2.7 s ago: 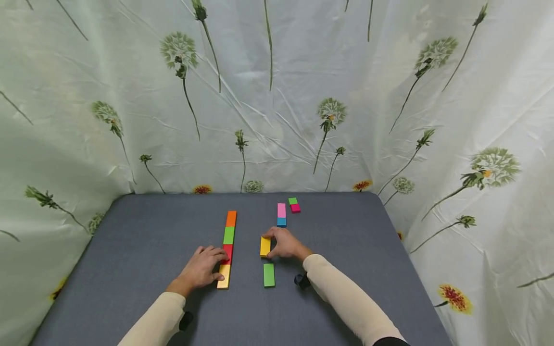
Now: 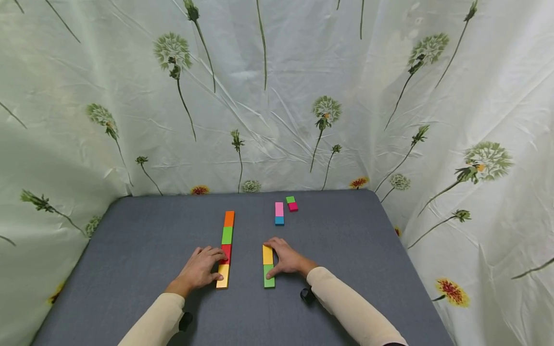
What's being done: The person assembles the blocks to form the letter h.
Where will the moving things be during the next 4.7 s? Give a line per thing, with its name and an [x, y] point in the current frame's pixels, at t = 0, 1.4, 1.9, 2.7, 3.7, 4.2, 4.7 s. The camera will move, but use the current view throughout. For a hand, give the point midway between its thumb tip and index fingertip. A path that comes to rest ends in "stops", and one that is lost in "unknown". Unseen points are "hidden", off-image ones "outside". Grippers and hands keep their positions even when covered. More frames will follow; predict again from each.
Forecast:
pink rectangular block: [279, 209] [279, 209] [276, 209] [275, 207] [263, 224] [255, 231] [248, 235]
right hand: [261, 263] [271, 212] [272, 210] [272, 208] [257, 225] [249, 233] [243, 238]

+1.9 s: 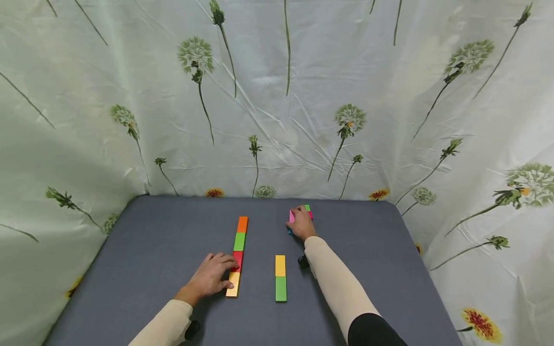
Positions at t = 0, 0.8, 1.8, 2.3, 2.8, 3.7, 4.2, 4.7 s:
pink rectangular block: [292, 217] [291, 215] [278, 233] [269, 240] [261, 243] [254, 248] stops
right hand: [287, 217] [287, 216] [272, 233] [262, 241] [256, 245] [249, 250] stops

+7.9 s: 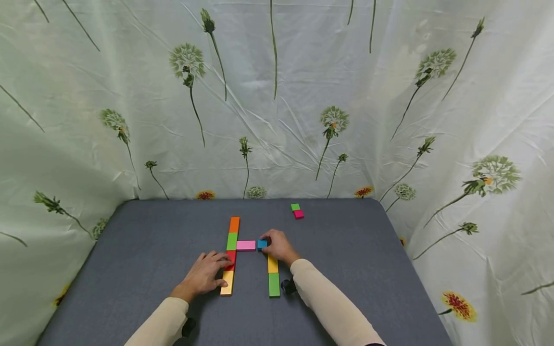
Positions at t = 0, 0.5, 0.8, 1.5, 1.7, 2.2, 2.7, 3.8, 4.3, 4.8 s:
magenta square block: [299, 214] [299, 214] [299, 214] [299, 214] [299, 214] [299, 214] [298, 215] [281, 234] [274, 243] [271, 244]
right hand: [258, 247] [257, 248] [255, 247] [258, 245] [272, 234] [291, 218] [293, 217] [278, 237] [271, 246] [267, 248]

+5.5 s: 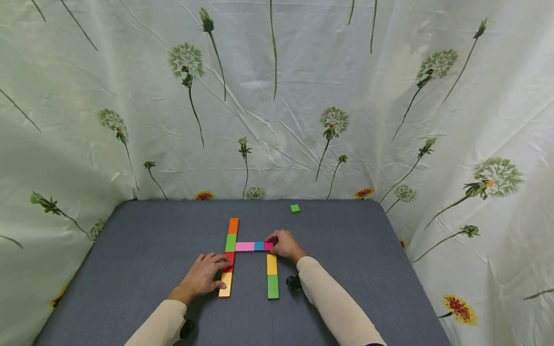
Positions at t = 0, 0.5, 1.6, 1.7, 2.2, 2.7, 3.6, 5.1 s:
green square block: [295, 208] [295, 208] [293, 208] [293, 209] [290, 216] [287, 239] [280, 245] [280, 245]
right hand: [265, 249] [265, 249] [289, 210] [288, 210] [285, 220] [282, 242] [275, 248] [267, 288]

